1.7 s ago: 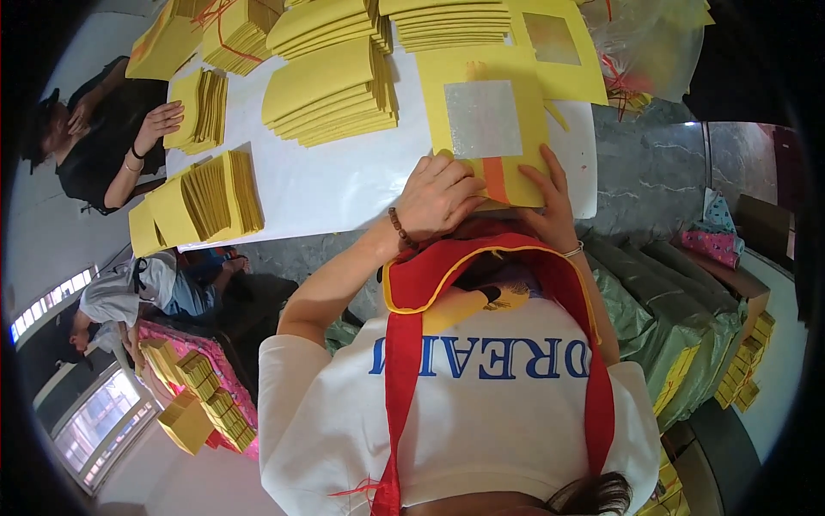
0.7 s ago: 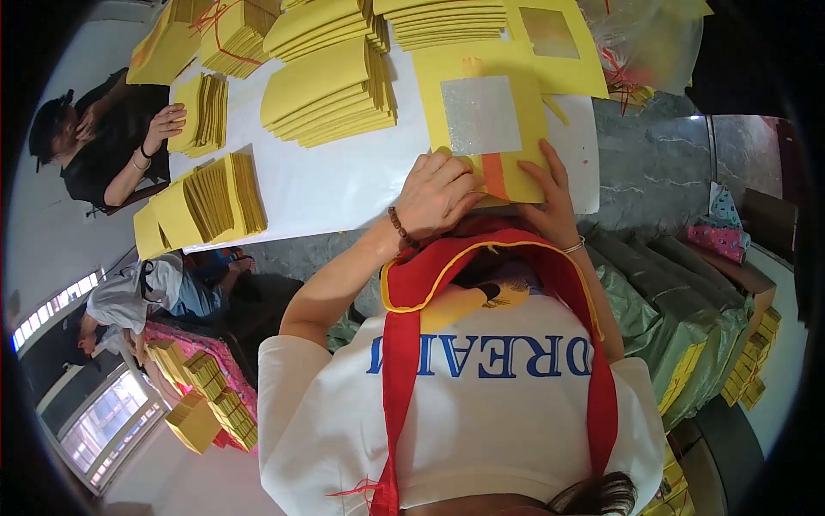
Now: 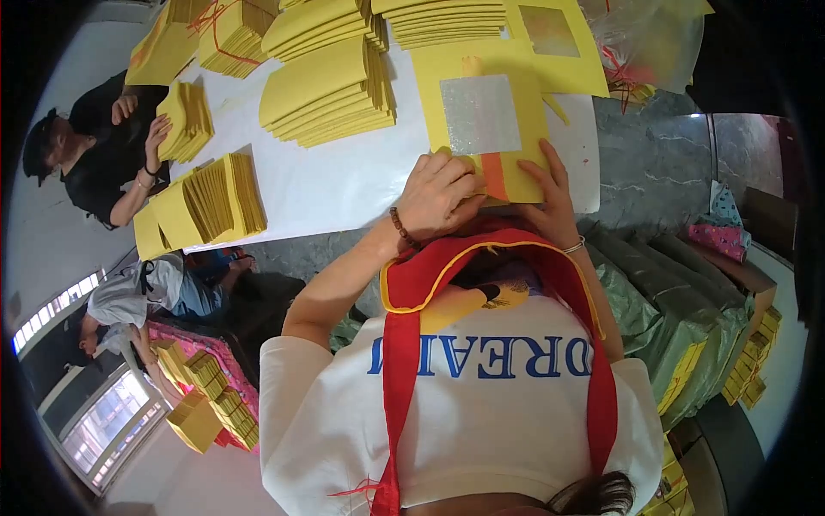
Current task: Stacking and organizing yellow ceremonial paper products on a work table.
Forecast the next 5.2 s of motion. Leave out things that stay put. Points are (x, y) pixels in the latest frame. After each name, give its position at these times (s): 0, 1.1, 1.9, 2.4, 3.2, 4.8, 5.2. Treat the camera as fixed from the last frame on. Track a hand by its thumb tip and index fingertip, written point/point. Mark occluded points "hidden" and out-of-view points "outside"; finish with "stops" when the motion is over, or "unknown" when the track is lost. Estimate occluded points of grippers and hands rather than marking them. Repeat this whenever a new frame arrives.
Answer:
yellow joss paper sheets with silver foil (one folded set): (478, 120) (479, 120) (478, 120) (479, 120) (479, 114) (481, 114) (485, 155)
left hand: (475, 197)/(482, 183) (475, 196)/(482, 181) (475, 195)/(483, 180) (477, 190)/(481, 179) (473, 175)/(473, 169) (437, 168)/(463, 143) (444, 201)/(458, 179)
right hand: (517, 203)/(520, 164) (515, 204)/(521, 164) (517, 202)/(521, 163) (518, 203)/(521, 163) (521, 181)/(539, 135) (539, 161)/(545, 134) (525, 206)/(523, 180)

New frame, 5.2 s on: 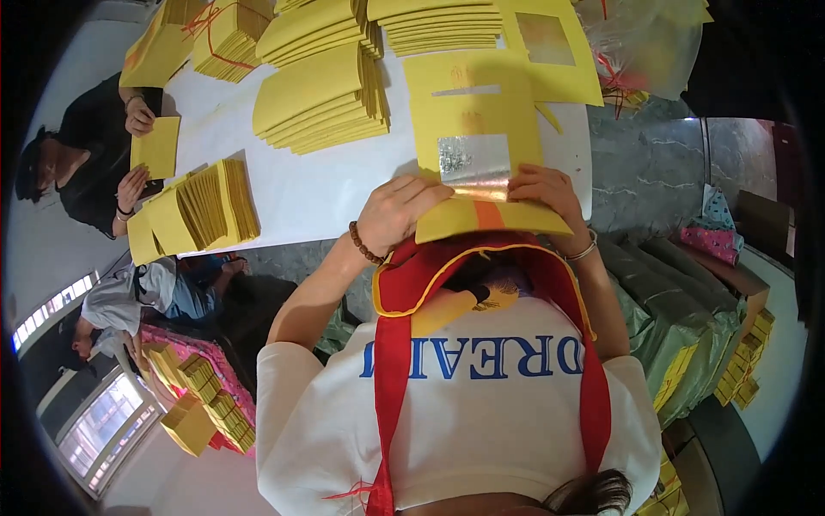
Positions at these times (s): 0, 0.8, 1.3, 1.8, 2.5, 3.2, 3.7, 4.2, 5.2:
yellow joss paper sheets with silver foil (one folded set): (477, 165) (475, 137) (481, 136) (481, 135) (472, 136) (359, 183) (338, 177) (323, 195) (323, 195)
thick stack of folded yellow papers: (321, 98) (321, 98) (321, 98) (321, 98) (321, 98) (321, 98) (321, 98) (331, 100) (347, 94)
left hand: (436, 211)/(450, 189) (435, 145)/(438, 138) (449, 146)/(439, 109) (492, 169)/(502, 130) (474, 188)/(487, 141) (363, 210)/(368, 175) (350, 212)/(344, 188) (293, 105)/(280, 105) (314, 122)/(300, 97)
right hand: (516, 215)/(515, 190) (509, 155)/(517, 125) (507, 155)/(517, 127) (496, 153)/(514, 115) (474, 165)/(478, 119) (440, 112)/(430, 79) (335, 94)/(359, 59) (347, 82)/(383, 64) (372, 96)/(391, 68)

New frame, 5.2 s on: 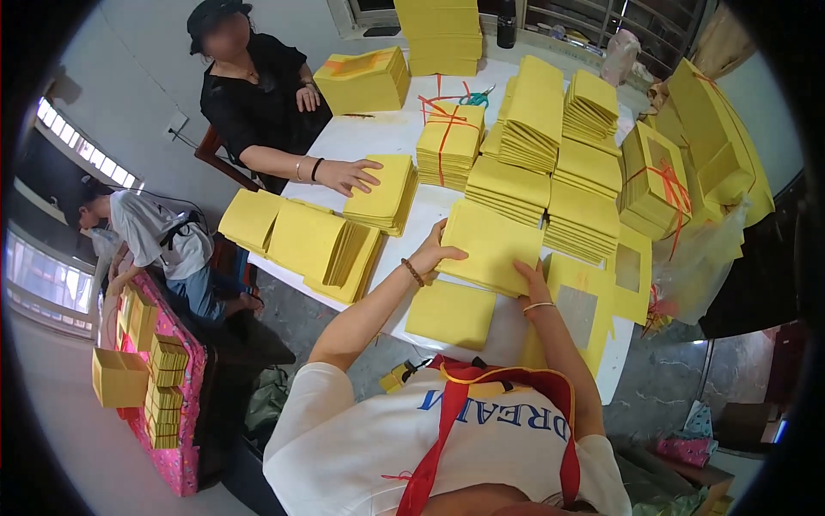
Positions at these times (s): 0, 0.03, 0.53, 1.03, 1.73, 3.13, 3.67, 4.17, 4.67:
thick stack of folded yellow papers: (490, 248) (490, 247) (475, 247) (478, 245) (515, 237) (503, 247) (499, 247) (501, 240) (489, 250)
left hand: (465, 255)/(453, 225) (463, 255)/(452, 221) (446, 277)/(442, 211) (454, 266)/(443, 214) (463, 230)/(467, 197) (484, 233)/(464, 209) (483, 234)/(459, 207) (468, 259)/(450, 184) (462, 265)/(458, 216)
right hand: (512, 262)/(526, 246) (514, 260)/(526, 245) (486, 272)/(514, 226) (489, 267)/(517, 229) (538, 251)/(514, 234) (530, 257)/(504, 240) (532, 256)/(507, 243) (515, 264)/(539, 227) (499, 283)/(524, 239)

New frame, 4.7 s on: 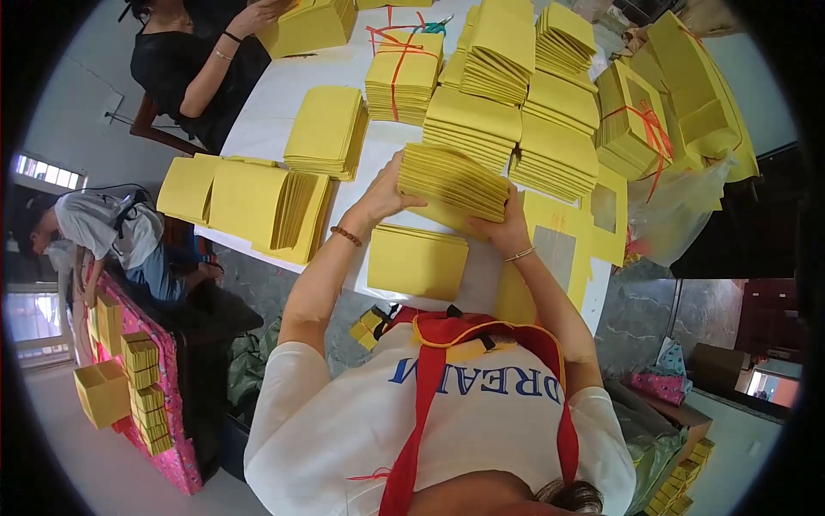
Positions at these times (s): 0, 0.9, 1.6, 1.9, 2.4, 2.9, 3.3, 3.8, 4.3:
yellow joss paper sheets with silver foil (one folded set): (416, 263) (416, 263) (416, 263) (416, 263) (416, 263) (416, 263) (416, 263) (415, 261) (443, 210)
thick stack of folded yellow papers: (454, 188) (480, 158) (524, 179) (589, 132) (568, 81) (565, 81) (559, 90) stops
left hand: (425, 207)/(418, 154) (389, 134)/(402, 99) (508, 160)/(468, 104) (555, 129)/(521, 100) (532, 175)/(533, 157) (516, 202)/(525, 192) (426, 223)/(427, 198) (380, 279)/(362, 242) (411, 223)/(410, 189)
right hand: (468, 225)/(493, 176) (495, 163)/(497, 124) (534, 188)/(533, 161) (599, 137)/(585, 130) (576, 79)/(562, 81) (573, 76)/(560, 83) (603, 105)/(613, 103) (448, 282)/(448, 256) (464, 219)/(471, 210)

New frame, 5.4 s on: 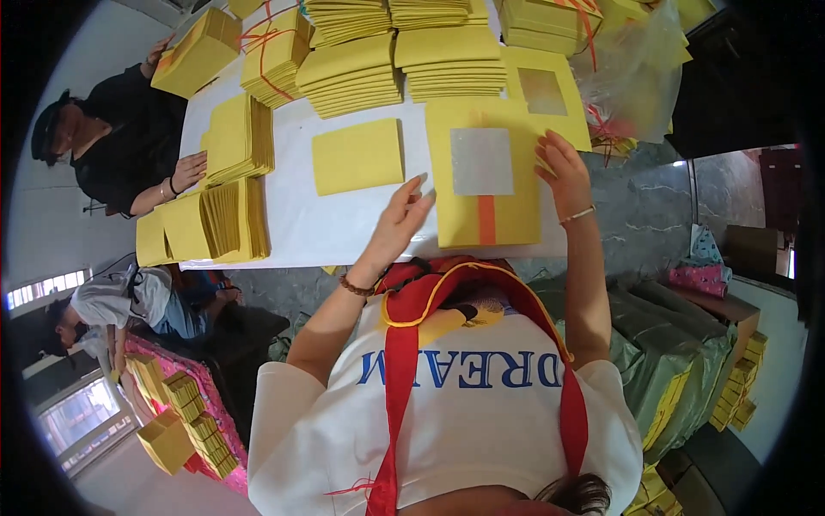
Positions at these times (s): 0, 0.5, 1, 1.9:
left hand: (427, 202)/(418, 180) (428, 186)/(424, 165) (420, 186)/(426, 168) (472, 250)/(483, 216)
right hand: (549, 148)/(544, 133) (529, 172)/(525, 154) (536, 162)/(524, 151) (509, 245)/(509, 218)

